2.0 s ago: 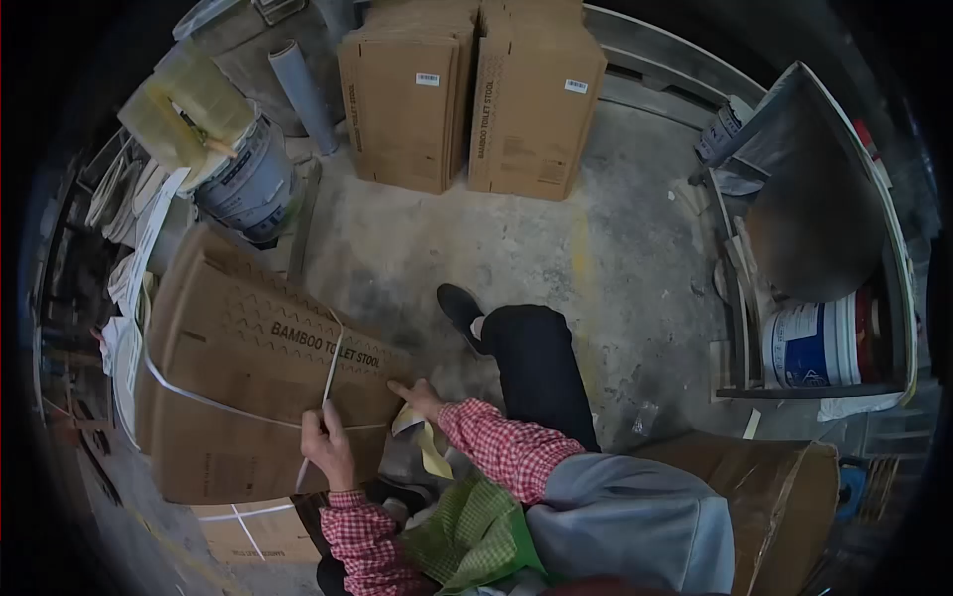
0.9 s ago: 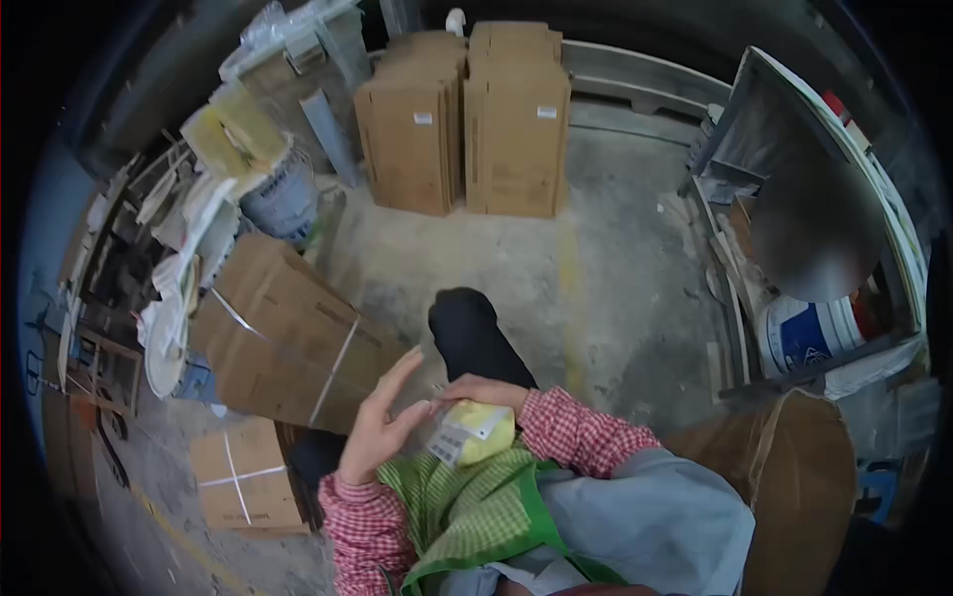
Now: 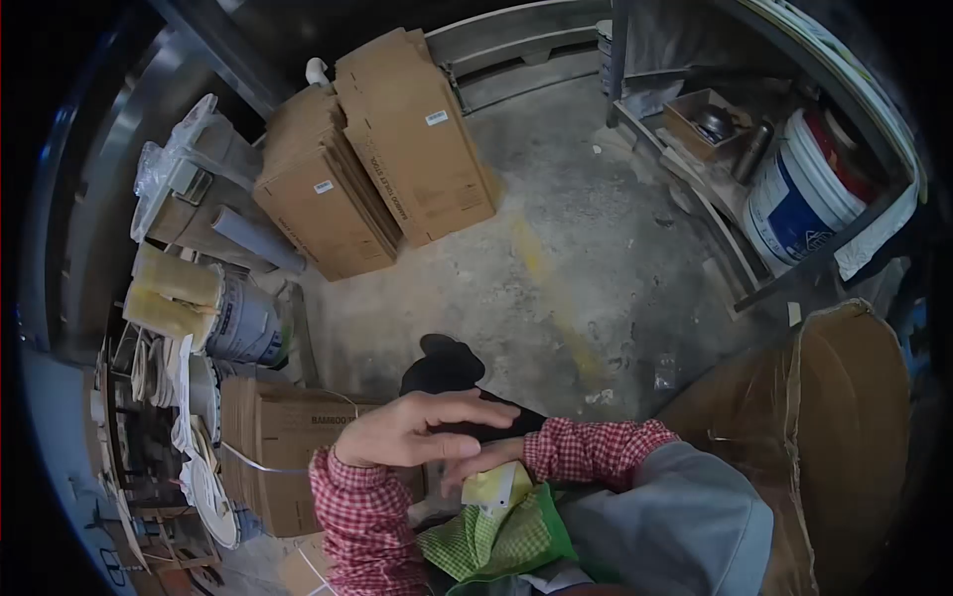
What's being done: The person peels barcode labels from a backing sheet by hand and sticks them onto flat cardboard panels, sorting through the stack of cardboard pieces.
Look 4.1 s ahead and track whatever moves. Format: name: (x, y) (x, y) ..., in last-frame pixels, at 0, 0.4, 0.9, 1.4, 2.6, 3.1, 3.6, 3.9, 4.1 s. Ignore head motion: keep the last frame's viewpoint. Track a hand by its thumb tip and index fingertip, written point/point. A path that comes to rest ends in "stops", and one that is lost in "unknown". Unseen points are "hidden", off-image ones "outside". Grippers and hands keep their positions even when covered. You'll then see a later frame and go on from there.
barcode label strip with yellow backing: (496, 489) (492, 491) (499, 499) (510, 491) (417, 457) (372, 413) (451, 424) (471, 442) (473, 471)
left hand: (469, 431)/(494, 392) (436, 344)/(441, 310) (396, 427)/(397, 414) (392, 456)/(393, 437) (256, 524)/(247, 459) (366, 436)/(389, 410) (439, 440)/(455, 431) (456, 459)/(470, 452) (453, 486)/(463, 483)
right hand: (445, 484)/(448, 498) (442, 489)/(444, 501) (449, 497)/(453, 508) (459, 487)/(465, 495) (341, 374)/(333, 397) (312, 359)/(318, 362) (410, 388)/(418, 397) (434, 420)/(440, 426) (434, 454)/(444, 461)

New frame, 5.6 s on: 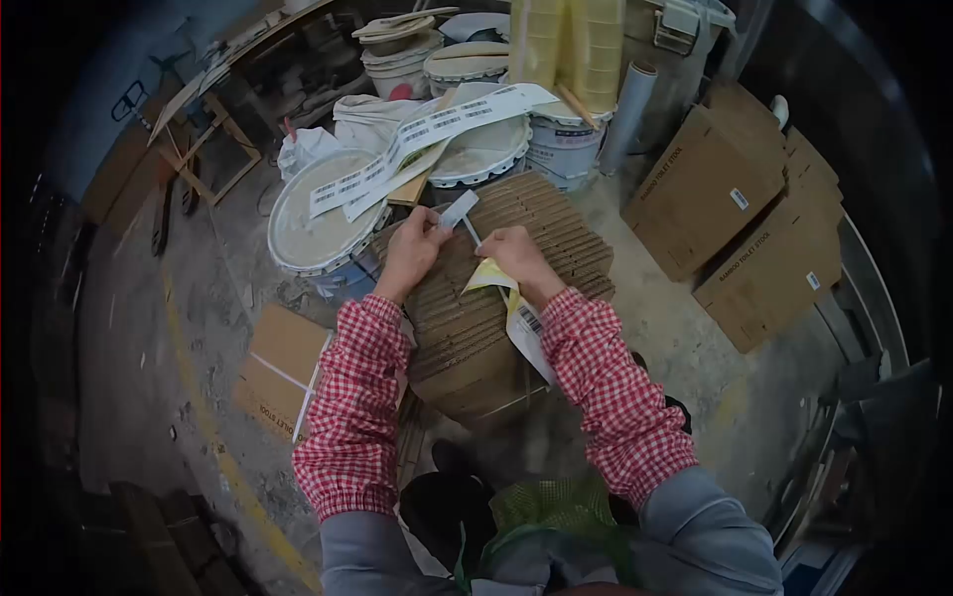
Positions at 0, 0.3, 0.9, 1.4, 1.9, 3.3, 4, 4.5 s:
barcode label strip with yellow backing: (518, 316) (478, 301) (570, 350) (585, 444) (548, 445) (523, 427) (517, 432) (517, 455)
white plastic strap: (475, 235) (498, 288) (542, 394) (571, 467) (526, 425) (506, 439) stops
white plastic strap: (514, 402) (514, 402) (514, 402) (514, 402) (516, 391) (553, 344) (550, 341) (479, 408)
small metal cutting blade: (459, 209) (452, 212) (454, 272) (459, 345) (504, 464) hidden hidden (560, 405)
left hand: (445, 227)/(435, 225) (458, 231)/(452, 216) (443, 210)/(454, 222) (459, 377)/(451, 374) (500, 475)/(501, 483) (552, 382)/(556, 378) (546, 384)/(549, 381) (549, 405)/(550, 398)
right hand: (477, 247)/(477, 254) (469, 249)/(471, 243) (473, 235)/(473, 227) (578, 399)/(578, 397) (535, 373)/(535, 378) (533, 392)/(527, 394) (530, 392)/(518, 392) (519, 422)/(510, 431)

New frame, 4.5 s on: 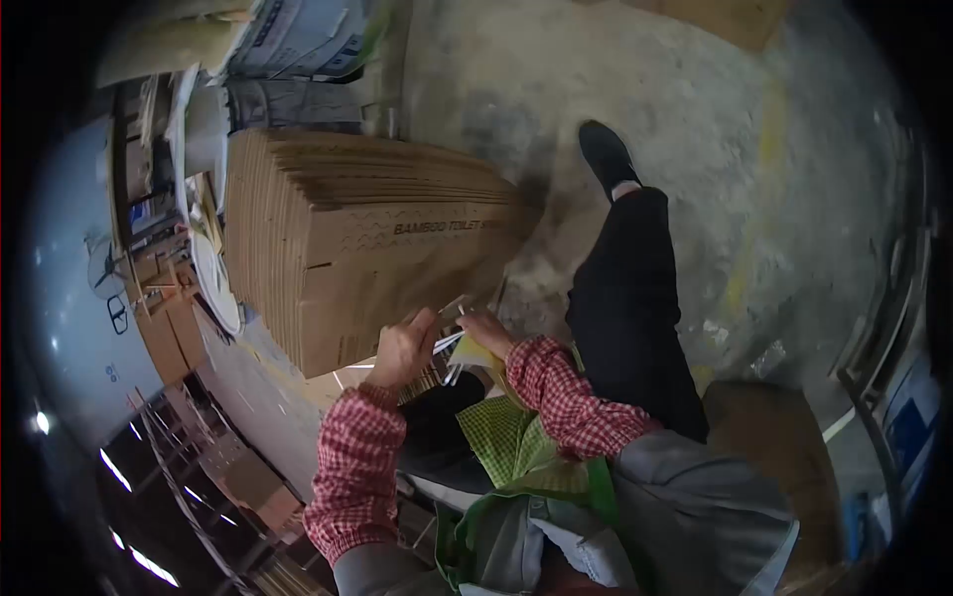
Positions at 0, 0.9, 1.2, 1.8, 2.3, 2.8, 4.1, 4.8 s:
barcode label strip with yellow backing: (475, 352) (517, 403) (511, 486) (557, 449) (499, 481) outside (520, 517) outside
white plastic strap: (447, 350) (466, 373) (456, 452) hidden hidden hidden (401, 474) outside
white plastic strap: (365, 367) hidden hidden (416, 346) (179, 295) outside (363, 487) outside
left hand: (429, 323)/(429, 312) (344, 130)/(339, 118) (175, 101)/(157, 86) (115, 275)/(67, 276) (151, 282)/(100, 300) outside (507, 441)/(506, 411) (411, 589)/(427, 574)
right hand: (457, 319)/(460, 328) (456, 386)/(477, 389) (446, 470)/(469, 455) (543, 439)/(557, 431) (449, 494)/(439, 473) outside (480, 518)/(472, 503) outside

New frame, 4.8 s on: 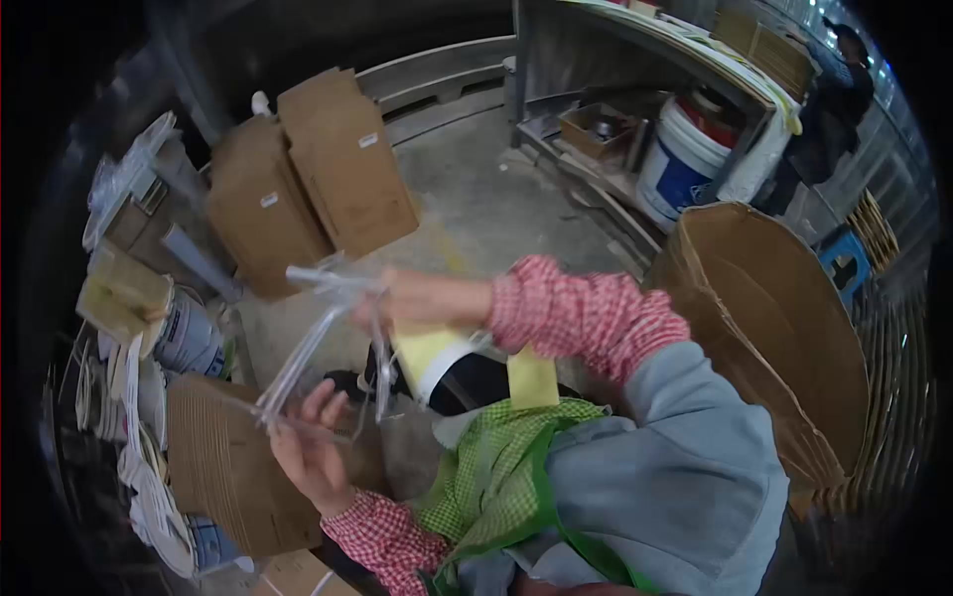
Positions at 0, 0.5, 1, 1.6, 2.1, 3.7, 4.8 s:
barcode label strip with yellow backing: (444, 358) (904, 154) (827, 318) (399, 246) (387, 368) (624, 202) (371, 463)
white plastic strap: (305, 340) (790, 114) (743, 210) hidden hidden hidden hidden
white plastic strap: (305, 425) (335, 422) (356, 423) (383, 420) (323, 393) hidden hidden
left hand: (288, 424)/(287, 380) (348, 411)/(356, 409) (345, 420)/(352, 419) (433, 422)/(443, 428) (283, 370)/(297, 374) (414, 396)/(412, 400) (310, 480)/(304, 463)

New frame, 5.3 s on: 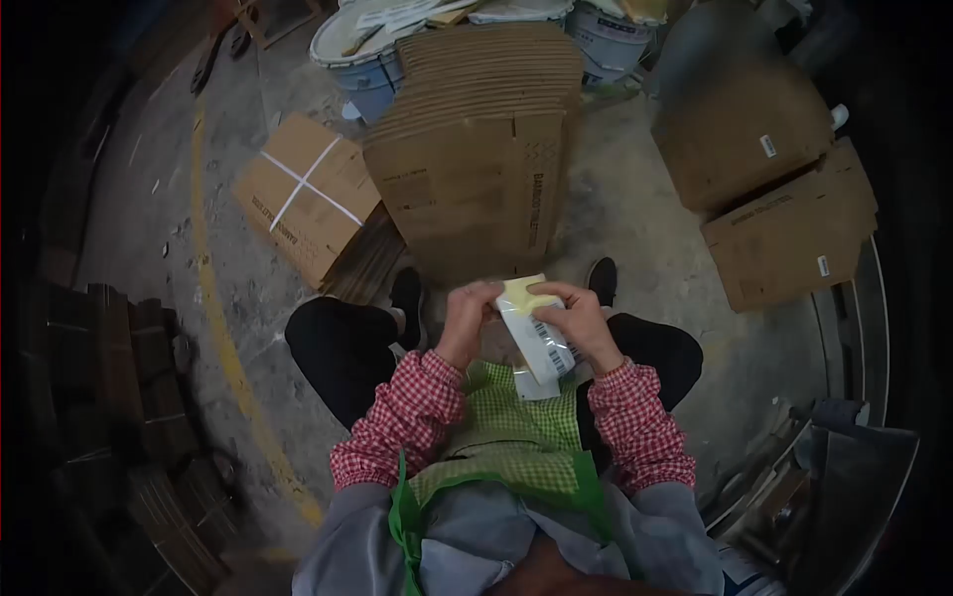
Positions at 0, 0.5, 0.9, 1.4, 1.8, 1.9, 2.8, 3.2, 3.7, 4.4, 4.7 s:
barcode label strip with yellow backing: (535, 331) (659, 259) (663, 242) (647, 297) (618, 271) (608, 267) (637, 301) (630, 265) (641, 283) (656, 280) (662, 279)
small stack of flat cardboard boxes: hidden (515, 195) (511, 189) (542, 274) (523, 181) (526, 183) (538, 265) (542, 202) (545, 244) (568, 222) (569, 215)
left hand: (490, 281)/(502, 284) (442, 175)/(443, 129) (451, 196)/(447, 157) (474, 309)/(472, 278) (475, 173)/(456, 124) (478, 193)/(461, 141) (475, 158)/(467, 121) (484, 190)/(479, 151) (493, 147)/(490, 127) (516, 233)/(521, 219) (483, 156)/(480, 157)
right hand: (541, 311)/(535, 289) (684, 220)/(679, 209) (681, 221)/(673, 210) (657, 246)/(657, 250) (604, 230)/(615, 203) (595, 230)/(611, 197) (615, 278)/(628, 241) (611, 247)/(641, 189) (626, 267)/(645, 216) (639, 297)/(661, 226) (640, 303)/(659, 236)

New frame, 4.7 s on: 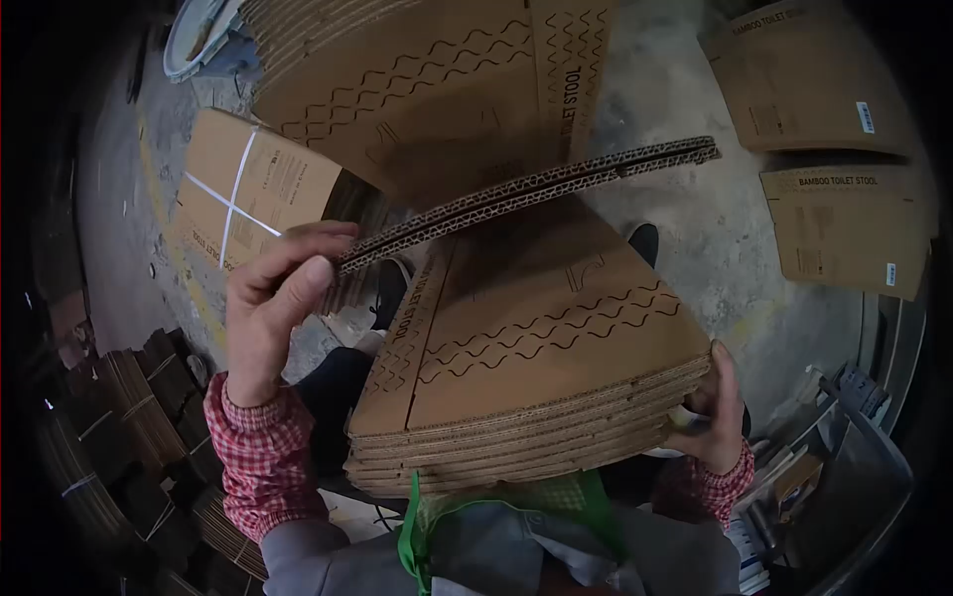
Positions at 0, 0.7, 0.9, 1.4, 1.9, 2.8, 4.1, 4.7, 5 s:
barcode label strip with yellow backing: (685, 419) (656, 456) (655, 449) (575, 423) (562, 405) (543, 379) outside (513, 420) (545, 454)
small stack of flat cardboard boxes: (529, 350) (528, 387) (525, 380) (544, 306) (572, 368) (527, 223) (624, 427) stops
small stack of flat cardboard boxes: hidden hidden hidden hidden hidden hidden (468, 173) (462, 305) (529, 335)
left hand: (331, 272)/(341, 245) (284, 129)/(308, 136) (286, 146)/(304, 150) (580, 441)/(605, 321) (593, 313)/(589, 284) (504, 316)/(507, 276) (384, 136)/(345, 65) (278, 260)/(263, 217) (435, 282)/(440, 241)
right hand: (644, 431)/(708, 338) (645, 432)/(709, 334) (651, 429)/(699, 331) (601, 341)/(608, 301) (717, 326)/(715, 283) (571, 338)/(584, 306) outside/(584, 578) (503, 359)/(502, 362) (564, 391)/(557, 349)

